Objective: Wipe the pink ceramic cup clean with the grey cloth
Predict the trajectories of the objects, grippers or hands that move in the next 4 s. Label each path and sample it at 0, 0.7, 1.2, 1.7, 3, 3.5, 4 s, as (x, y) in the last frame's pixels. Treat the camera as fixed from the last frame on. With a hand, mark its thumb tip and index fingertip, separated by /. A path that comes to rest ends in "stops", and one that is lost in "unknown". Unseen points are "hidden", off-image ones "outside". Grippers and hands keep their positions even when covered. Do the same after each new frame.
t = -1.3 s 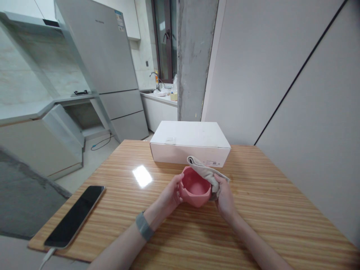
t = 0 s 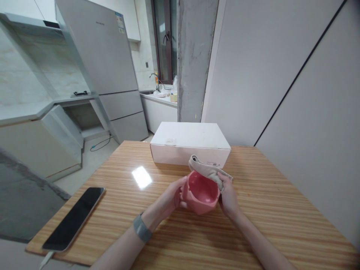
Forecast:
pink ceramic cup: (201, 193) (193, 186) (194, 193) (194, 190) (199, 192) stops
left hand: (188, 179)/(197, 184) (186, 177)/(192, 176) (182, 173)/(193, 178) (182, 173)/(190, 178) (187, 183)/(192, 187) (185, 181)/(194, 186) (184, 179)/(194, 186)
right hand: (215, 173)/(209, 173) (207, 175)/(200, 169) (206, 175)/(197, 173) (208, 174)/(200, 175) (212, 176)/(204, 175) (210, 175)/(205, 177) (212, 177)/(205, 171)

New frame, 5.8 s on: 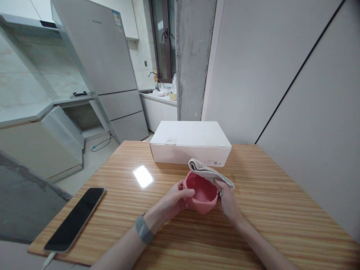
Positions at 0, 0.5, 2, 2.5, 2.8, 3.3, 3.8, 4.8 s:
pink ceramic cup: (201, 193) (199, 192) (198, 189) (199, 187) (198, 183) (191, 180) (200, 178) (195, 181)
left hand: (197, 193)/(200, 183) (188, 181)/(193, 183) (188, 181)/(189, 185) (183, 172)/(195, 176) (190, 184)/(194, 175) (183, 174)/(186, 173) (189, 178)/(192, 171) (182, 174)/(182, 169)
right hand: (212, 177)/(204, 174) (211, 175)/(205, 176) (212, 174)/(206, 171) (216, 169)/(207, 169) (215, 171)/(204, 169) (213, 174)/(204, 173) (216, 172)/(209, 173) (211, 175)/(205, 172)

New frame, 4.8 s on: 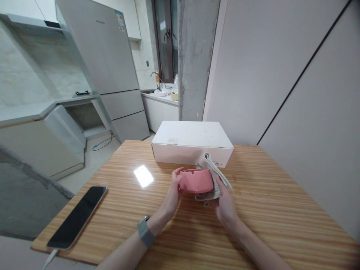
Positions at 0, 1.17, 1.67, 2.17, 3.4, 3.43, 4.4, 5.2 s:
pink ceramic cup: (196, 181) (197, 178) (196, 180) (197, 178) (204, 182) (205, 182) (193, 177) (194, 180)
grey folded cloth: (215, 181) (215, 182) (212, 187) (216, 182) (222, 176) (223, 176) hidden (216, 180)
left hand: (184, 174)/(183, 169) (183, 171)/(191, 170) (184, 172)/(193, 171) (183, 172)/(192, 170) (198, 190)/(193, 169) (198, 190)/(192, 169) (179, 170)/(191, 169) (188, 175)/(187, 168)
right hand: (213, 176)/(207, 173) (216, 174)/(210, 173) (215, 176)/(205, 176) (218, 175)/(210, 172) (223, 169)/(214, 168) (223, 169)/(213, 169) unknown

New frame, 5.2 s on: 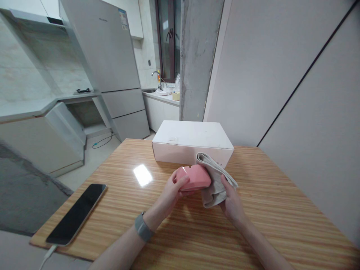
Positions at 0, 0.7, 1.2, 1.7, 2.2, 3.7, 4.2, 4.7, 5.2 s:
pink ceramic cup: (193, 179) (198, 180) (199, 182) (195, 181) (200, 180) (200, 187) (195, 180) (201, 179) (199, 180)
left hand: (188, 175)/(187, 168) (187, 177)/(191, 168) (189, 178)/(199, 173) (193, 179)/(184, 168) (188, 177)/(194, 171) (192, 183)/(193, 172) (190, 179)/(192, 172) (191, 179)/(197, 172) (193, 185)/(198, 174)

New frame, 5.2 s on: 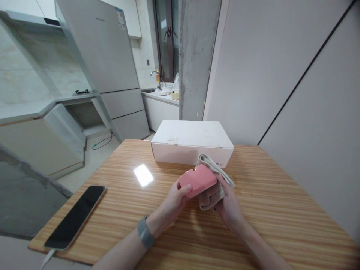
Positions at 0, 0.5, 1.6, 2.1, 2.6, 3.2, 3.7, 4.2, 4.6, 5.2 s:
pink ceramic cup: (198, 181) (196, 182) (194, 184) (201, 180) (197, 180) (201, 184) (204, 187) (200, 187) (201, 185) (198, 182)
grey folded cloth: (217, 184) (216, 183) hidden (220, 185) (217, 186) (219, 186) (224, 187) (220, 184) (219, 185) (218, 187)
left hand: (192, 186)/(198, 175) (189, 179)/(186, 168) (184, 176)/(186, 167) (189, 178)/(193, 169) (187, 178)/(191, 170) (191, 181)/(185, 169) (197, 194)/(189, 168) (197, 192)/(184, 166) (188, 180)/(183, 166) (187, 178)/(197, 173)

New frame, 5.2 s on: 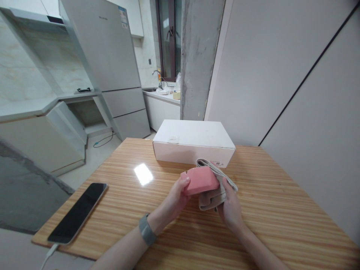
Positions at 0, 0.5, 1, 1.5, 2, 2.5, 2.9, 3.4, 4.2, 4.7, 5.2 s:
grey folded cloth: (219, 186) (210, 187) (225, 183) (219, 185) (219, 188) (217, 185) (219, 187) (221, 188) (218, 188) (221, 189) (217, 186)
left hand: (189, 177)/(198, 172) (194, 183)/(190, 174) (193, 180)/(197, 171) (187, 174)/(193, 169) (191, 177)/(200, 174) (192, 180)/(189, 176) (184, 172)/(194, 175) (187, 175)/(198, 174) (187, 175)/(191, 173) (189, 177)/(201, 174) (194, 181)/(192, 173)
right hand: (221, 176)/(211, 170) (208, 195)/(199, 180) (229, 175)/(218, 161) (216, 173)/(211, 165) (217, 169)/(209, 170) (213, 177)/(206, 163) (215, 174)/(208, 162) (222, 172)/(211, 161) (217, 174)/(209, 162) (223, 172)/(213, 160) (216, 178)/(207, 164)

